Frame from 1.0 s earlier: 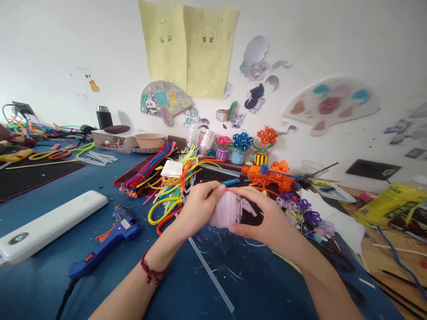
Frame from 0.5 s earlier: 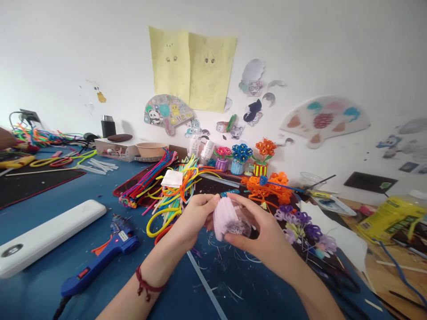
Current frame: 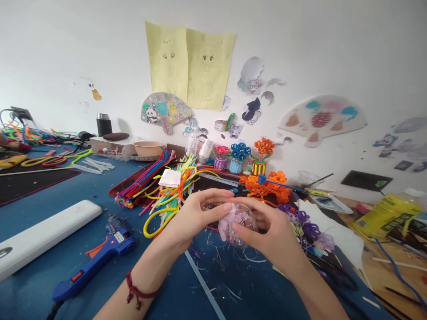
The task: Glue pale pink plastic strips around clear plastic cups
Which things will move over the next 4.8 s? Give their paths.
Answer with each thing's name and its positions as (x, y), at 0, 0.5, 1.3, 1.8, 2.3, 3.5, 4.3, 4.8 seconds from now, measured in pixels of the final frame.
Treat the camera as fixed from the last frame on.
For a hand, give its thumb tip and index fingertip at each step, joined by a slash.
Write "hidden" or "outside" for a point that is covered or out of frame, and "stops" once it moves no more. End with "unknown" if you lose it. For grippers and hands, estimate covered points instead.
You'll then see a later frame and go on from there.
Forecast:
clear plastic cup with pale pink strips: (237, 224) (241, 223) (243, 217) (240, 214) (242, 208) (232, 214) (226, 212) (227, 214)
left hand: (237, 206)/(235, 198) (241, 219)/(238, 198) (237, 212)/(236, 196) (242, 224)/(236, 193) (221, 198)/(213, 212) (248, 253)/(229, 176) (243, 245)/(224, 175) (245, 246)/(230, 177)
right hand: (233, 226)/(230, 204) (238, 226)/(234, 201) (241, 223)/(242, 188) (240, 224)/(239, 196) (243, 219)/(249, 191) (235, 229)/(233, 202) (246, 232)/(234, 229) (258, 218)/(236, 225)

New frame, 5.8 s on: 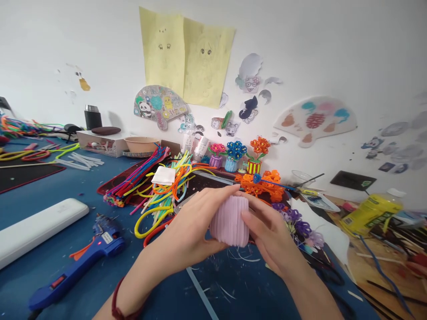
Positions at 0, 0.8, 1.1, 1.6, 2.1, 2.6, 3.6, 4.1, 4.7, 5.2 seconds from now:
clear plastic cup with pale pink strips: (230, 220) (230, 218) (232, 213) (227, 216) (226, 215) (227, 213) stops
left hand: (221, 236)/(241, 189) (219, 231)/(236, 184) (246, 248)/(231, 181) (231, 203)/(226, 191) (239, 210)/(230, 196) (247, 238)/(230, 194) (248, 241)/(234, 190) (249, 238)/(235, 194) (237, 206)/(229, 188) (244, 241)/(230, 190)
right hand: (241, 210)/(231, 193) (241, 214)/(232, 194) (238, 210)/(236, 194) (232, 220)/(227, 190) (235, 220)/(224, 193) (238, 222)/(225, 192) (237, 229)/(230, 196) (238, 232)/(231, 197) (236, 216)/(224, 194) (238, 226)/(229, 188)

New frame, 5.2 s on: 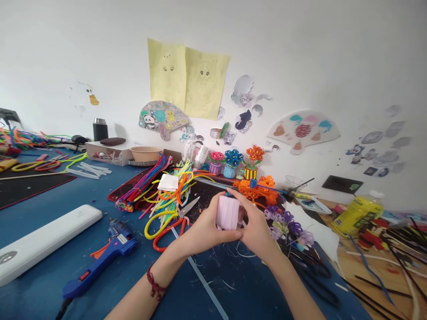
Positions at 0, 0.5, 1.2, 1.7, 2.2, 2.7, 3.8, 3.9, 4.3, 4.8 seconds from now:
left hand: (241, 236)/(229, 194) (241, 232)/(229, 193) (234, 210)/(231, 210) (230, 203)/(226, 217) (228, 204)/(225, 219) (229, 202)/(224, 216) (226, 211)/(227, 207) (225, 211)/(225, 207) (223, 213)/(224, 209) (225, 214)/(225, 211)
right hand: (237, 226)/(228, 192) (229, 226)/(230, 190) (234, 208)/(234, 197) (246, 201)/(241, 195) (244, 202)/(236, 200) (244, 204)/(235, 198) (238, 214)/(230, 202) stops

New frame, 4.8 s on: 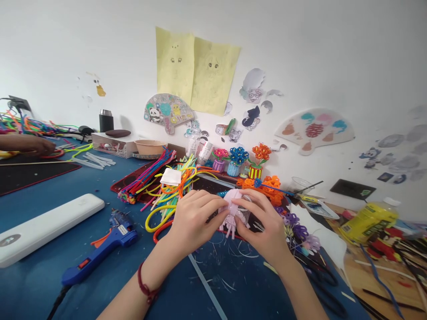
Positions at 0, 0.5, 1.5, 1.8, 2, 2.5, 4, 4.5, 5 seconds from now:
clear plastic cup with pale pink strips: (236, 206) (237, 204) (251, 205) (249, 201) (245, 196) (221, 207) (254, 192) (258, 193) (259, 194)
single pale pink strip: hidden hidden (222, 216) (220, 192) (217, 183) (209, 177) (243, 198) stops
left hand: (229, 211)/(228, 209) (232, 215)/(243, 213) (226, 208)/(222, 203) (222, 191)/(220, 191) (216, 180)/(214, 182) (211, 175)/(212, 179) (249, 199)/(240, 201) (250, 198)/(240, 201) (249, 198)/(241, 207)
right hand: (240, 215)/(233, 202) (243, 212)/(235, 198) (246, 208)/(254, 182) (249, 206)/(253, 183) (249, 204)/(245, 184) (220, 211)/(223, 190) (244, 199)/(267, 183) (246, 199)/(271, 185) (246, 201)/(272, 187)

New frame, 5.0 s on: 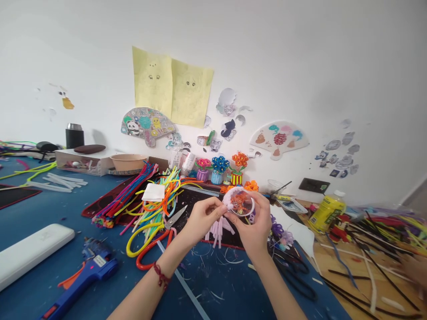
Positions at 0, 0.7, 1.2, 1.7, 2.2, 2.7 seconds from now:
clear plastic cup with pale pink strips: (239, 203) (241, 205) (239, 201) (196, 214) (199, 218) (199, 218)
single pale pink strip: (226, 206) (227, 206) (226, 204) (195, 178) (198, 180) (212, 191)
left hand: (230, 207)/(224, 217) (231, 207)/(222, 220) (229, 207)/(223, 222) (196, 182)/(197, 191) (199, 184)/(201, 194) (211, 194)/(212, 206)
right hand: (228, 211)/(249, 195) (227, 213)/(252, 197) (229, 211)/(252, 194) (188, 218)/(199, 198) (211, 221)/(214, 214) (214, 242)/(212, 215)

